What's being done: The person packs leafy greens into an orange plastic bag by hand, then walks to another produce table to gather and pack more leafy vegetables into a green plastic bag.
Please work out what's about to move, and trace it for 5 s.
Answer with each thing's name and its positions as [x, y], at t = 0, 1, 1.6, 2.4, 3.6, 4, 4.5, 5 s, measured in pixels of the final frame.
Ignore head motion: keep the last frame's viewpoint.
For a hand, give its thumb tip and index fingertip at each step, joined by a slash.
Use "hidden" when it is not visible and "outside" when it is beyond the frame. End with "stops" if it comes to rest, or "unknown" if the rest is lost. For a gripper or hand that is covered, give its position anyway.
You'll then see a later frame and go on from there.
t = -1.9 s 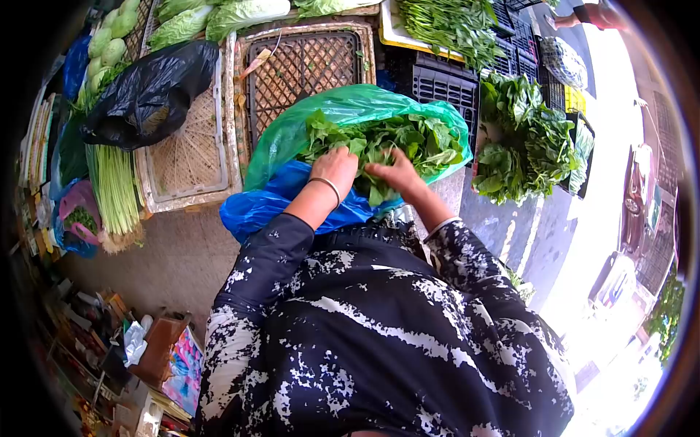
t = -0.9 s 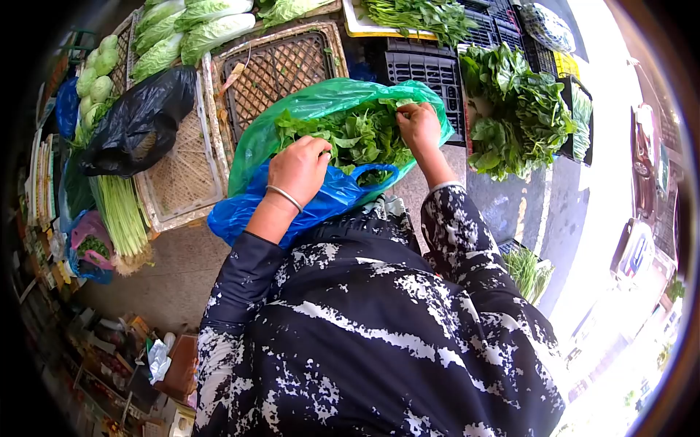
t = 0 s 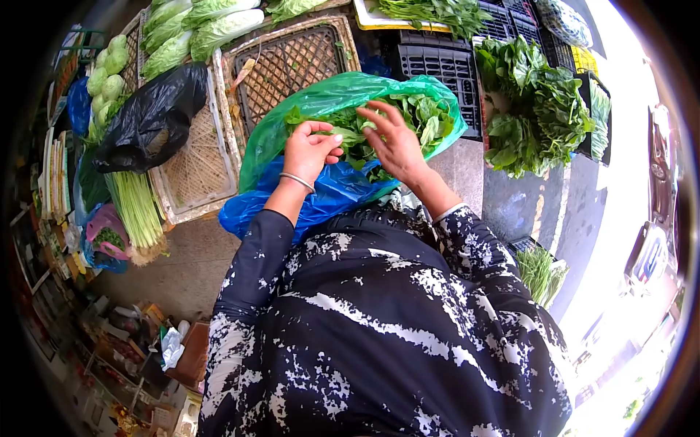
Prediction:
blue plastic bag: [317, 194] [304, 196] [282, 181] [235, 171] [225, 96] [217, 108] [227, 83] [248, 57]
green plastic bag of leafy greens: [352, 122] [350, 126] [266, 101] [221, 199] [221, 199] [221, 199] [221, 199] [255, 144]
left hand: [339, 134]/[333, 128] [246, 211]/[243, 205] [201, 247]/[200, 221] [198, 223]/[197, 215] [226, 149]/[229, 156] [169, 126]/[182, 128] [198, 127]/[197, 118] [267, 212]/[250, 191]
right hand: [366, 133]/[364, 114] [464, 114]/[463, 115] outside [260, 180]/[228, 138] outside [280, 6]/outside [242, 70]/[243, 59] [273, 5]/outside

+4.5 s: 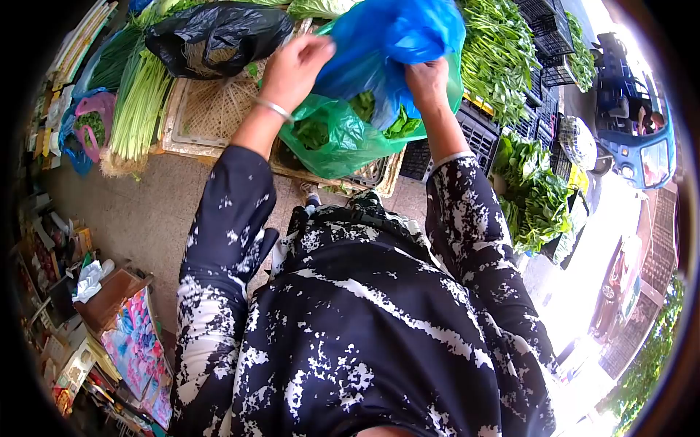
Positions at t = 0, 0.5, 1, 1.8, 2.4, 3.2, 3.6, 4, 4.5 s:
blue plastic bag: [388, 49] [404, 45] [442, 31] [362, 39] [113, 125] [208, 106] [208, 116] stops
green plastic bag of leafy greens: [361, 115] [340, 110] [346, 95] [354, 99] stops
left hand: [335, 59]/[329, 52] [317, 173]/[306, 147] [323, 177]/[309, 172] [262, 77]/[281, 63] [108, 158]/[108, 144] [226, 103]/[204, 89] [320, 96]/[321, 81] [355, 101]/[353, 99] [311, 105]/[304, 94]
right hand: [395, 50]/[396, 43] [438, 26]/[442, 25] [482, 11]/[469, 4] outside [362, 18]/[367, 11] [360, 104]/[365, 104] [391, 102]/[392, 105] [382, 100]/[380, 102] [448, 117]/[447, 117]

